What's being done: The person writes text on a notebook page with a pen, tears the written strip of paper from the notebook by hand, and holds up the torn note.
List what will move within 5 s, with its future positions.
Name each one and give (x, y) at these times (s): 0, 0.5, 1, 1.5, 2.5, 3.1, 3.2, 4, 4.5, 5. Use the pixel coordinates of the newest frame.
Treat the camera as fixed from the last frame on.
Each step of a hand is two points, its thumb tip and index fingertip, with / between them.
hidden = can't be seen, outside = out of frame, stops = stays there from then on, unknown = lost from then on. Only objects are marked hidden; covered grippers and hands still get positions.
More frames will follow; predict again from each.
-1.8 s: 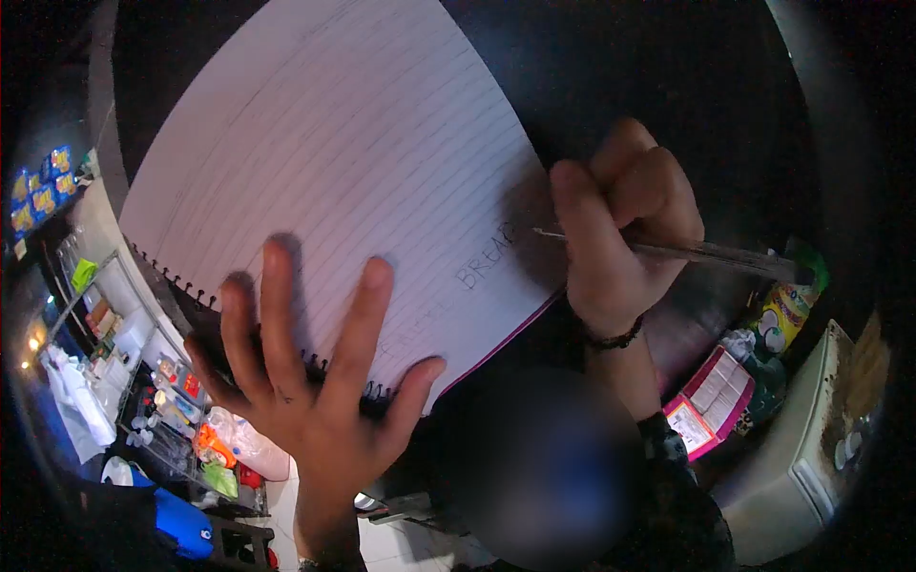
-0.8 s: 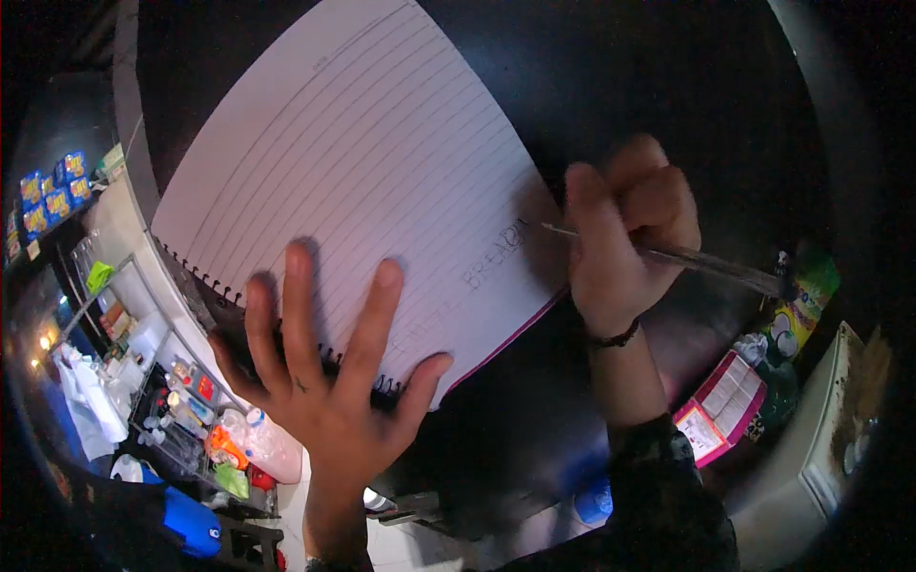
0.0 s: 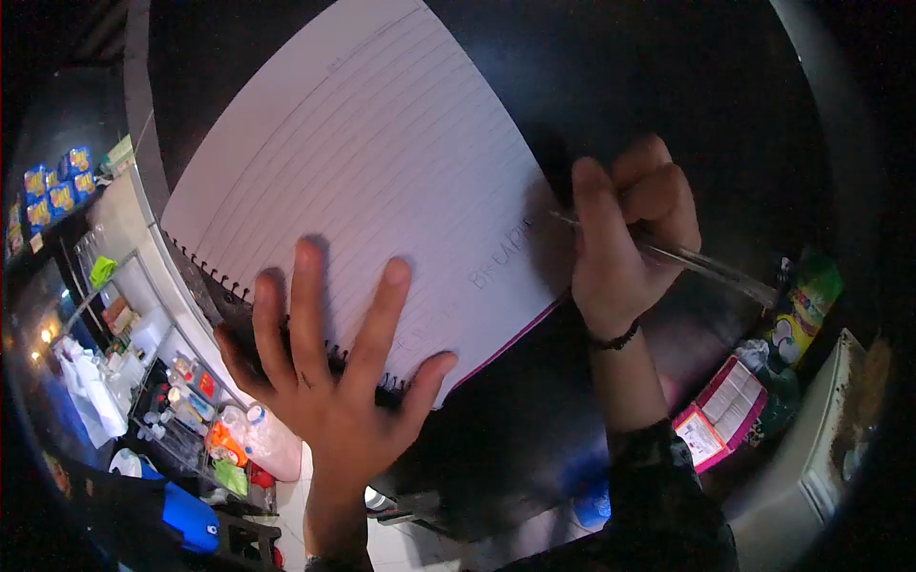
clear ballpoint pen: (666, 255) (716, 288) (532, 359) (472, 372) (488, 382) (490, 384) (479, 388) (479, 371) (473, 377) (487, 382)
right hand: (581, 170)/(620, 224) (689, 200)/(705, 220) (407, 334)/(466, 348) (415, 323)/(461, 356) (423, 328)/(460, 368) (418, 321)/(478, 361) (423, 322)/(460, 368) (408, 321)/(463, 358) (420, 314)/(453, 353) (428, 320)/(462, 362)

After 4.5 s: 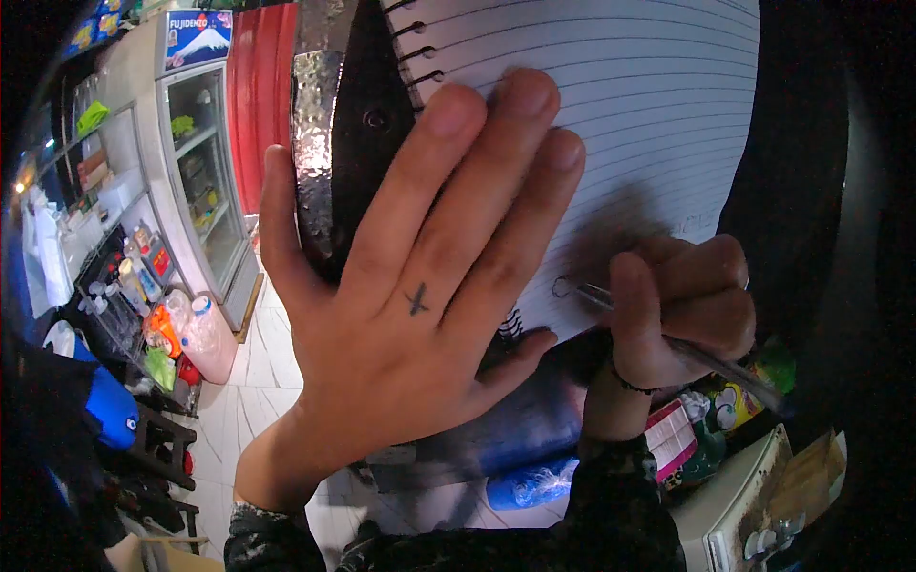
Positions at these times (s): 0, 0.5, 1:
clear ballpoint pen: (676, 345) (672, 352) (713, 344)
right hand: (614, 256)/(661, 314) (602, 266)/(652, 325) (648, 261)/(706, 325)

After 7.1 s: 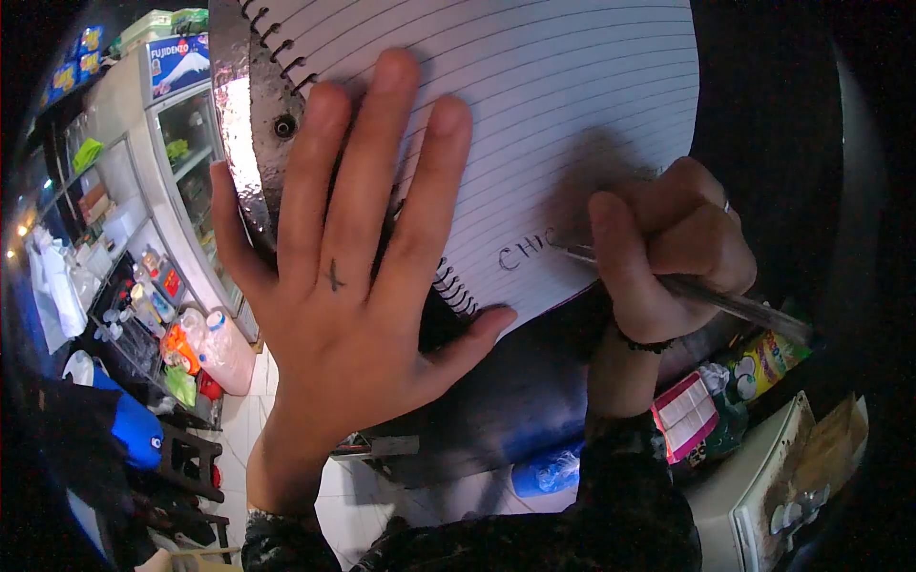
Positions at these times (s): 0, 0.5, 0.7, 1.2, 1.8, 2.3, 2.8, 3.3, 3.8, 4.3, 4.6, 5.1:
clear ballpoint pen: (681, 287) (689, 281) (701, 278) (702, 284) (690, 281) (691, 276) (692, 275) (694, 275) (694, 275) (696, 279) (695, 281) (701, 277)
right hand: (589, 200)/(646, 273) (599, 182)/(653, 265) (628, 181)/(682, 249) (624, 190)/(671, 251) (600, 184)/(649, 260) (596, 186)/(653, 259) (600, 186)/(657, 261) (617, 179)/(668, 245) (608, 180)/(663, 250) (607, 186)/(659, 263) (613, 181)/(666, 260) (618, 179)/(670, 257)

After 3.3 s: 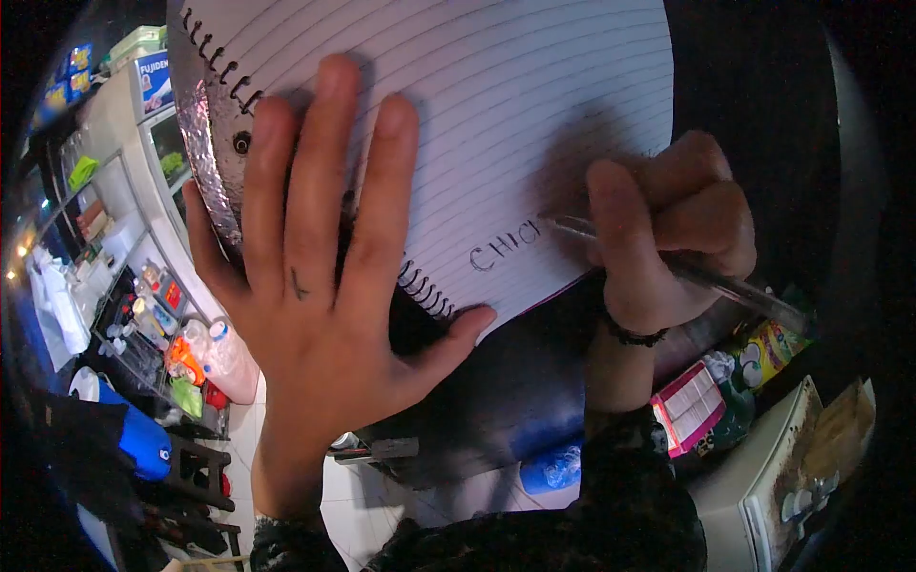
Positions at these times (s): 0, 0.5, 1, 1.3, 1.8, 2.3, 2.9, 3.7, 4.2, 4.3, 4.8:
clear ballpoint pen: (678, 270) (679, 270) (681, 274) (680, 277) (687, 271) (691, 257) (689, 259) (700, 262) (699, 265) (701, 266) (707, 263)
right hand: (591, 171)/(649, 239) (580, 173)/(644, 245) (580, 179)/(640, 259) (587, 174)/(648, 255) (592, 171)/(653, 251) (606, 172)/(663, 233) (596, 166)/(655, 234) (607, 166)/(669, 239) stops

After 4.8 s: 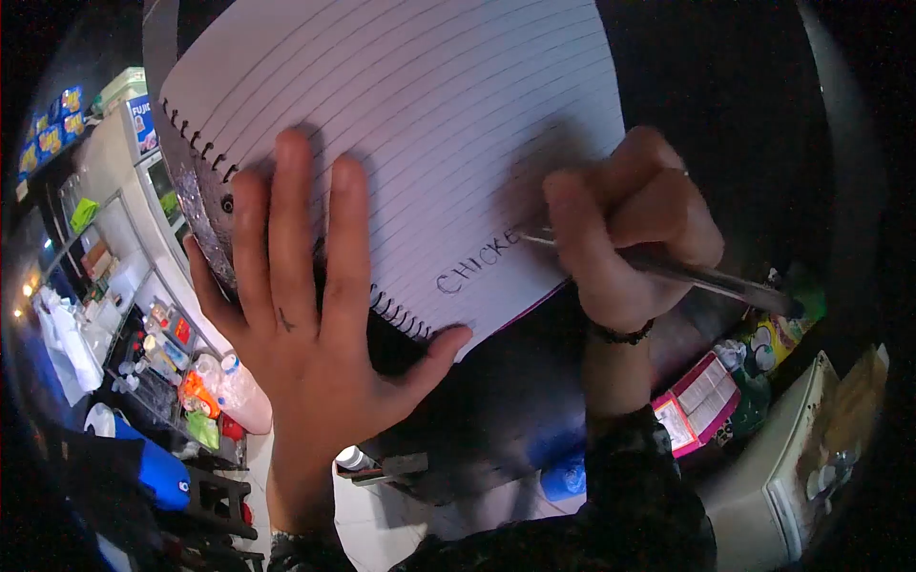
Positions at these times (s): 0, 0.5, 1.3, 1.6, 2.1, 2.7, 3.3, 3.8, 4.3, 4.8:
spiral notebook with lined pages: (408, 164) (413, 125) (413, 138) (407, 139) (403, 140) (404, 141) stops
clear ballpoint pen: (661, 267) (700, 188) (677, 232) (671, 239) (666, 237) (666, 234) (663, 237) (666, 242) (668, 246) (682, 231)
right hand: (548, 181)/(614, 247) (628, 174)/(697, 157) (573, 180)/(649, 218) (579, 170)/(645, 219) (576, 168)/(643, 223) (587, 166)/(652, 215) (584, 164)/(647, 211) (583, 168)/(647, 221) (582, 169)/(646, 226) (611, 161)/(674, 209)

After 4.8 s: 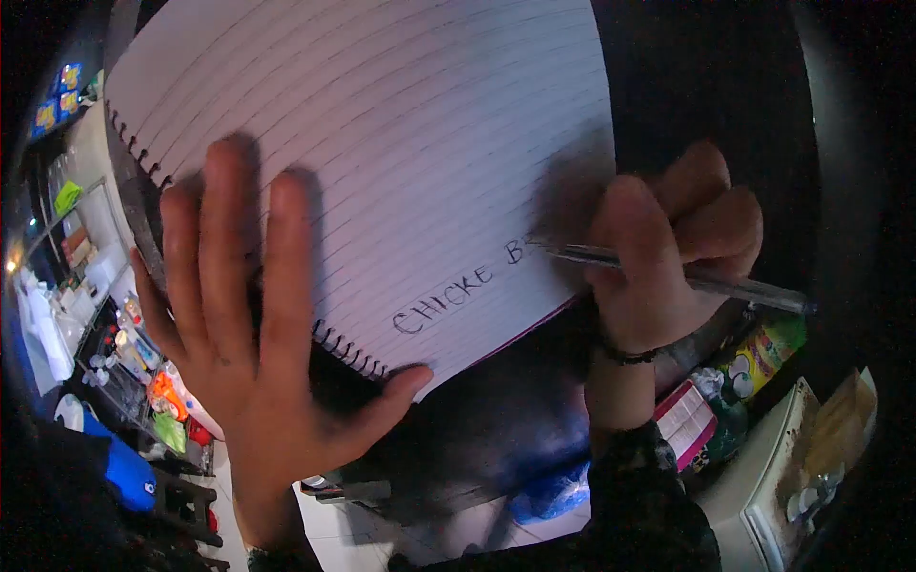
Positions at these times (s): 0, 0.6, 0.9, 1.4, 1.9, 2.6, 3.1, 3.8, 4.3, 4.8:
spiral notebook with lined pages: (372, 160) (371, 165) (370, 167) hidden hidden (379, 159) (368, 239) (360, 328) (264, 504) (194, 464)
clear ballpoint pen: (678, 275) (669, 275) (670, 276) (669, 276) (675, 280) (700, 271) (683, 273) (503, 429) (281, 523) (190, 483)
right hand: (603, 191)/(671, 248) (576, 187)/(643, 249) (578, 189)/(643, 249) (573, 192)/(644, 252) (584, 192)/(652, 253) (606, 183)/(665, 258) (608, 183)/(659, 243) (481, 431)/(522, 431) (247, 519)/(269, 525) (169, 483)/(187, 492)

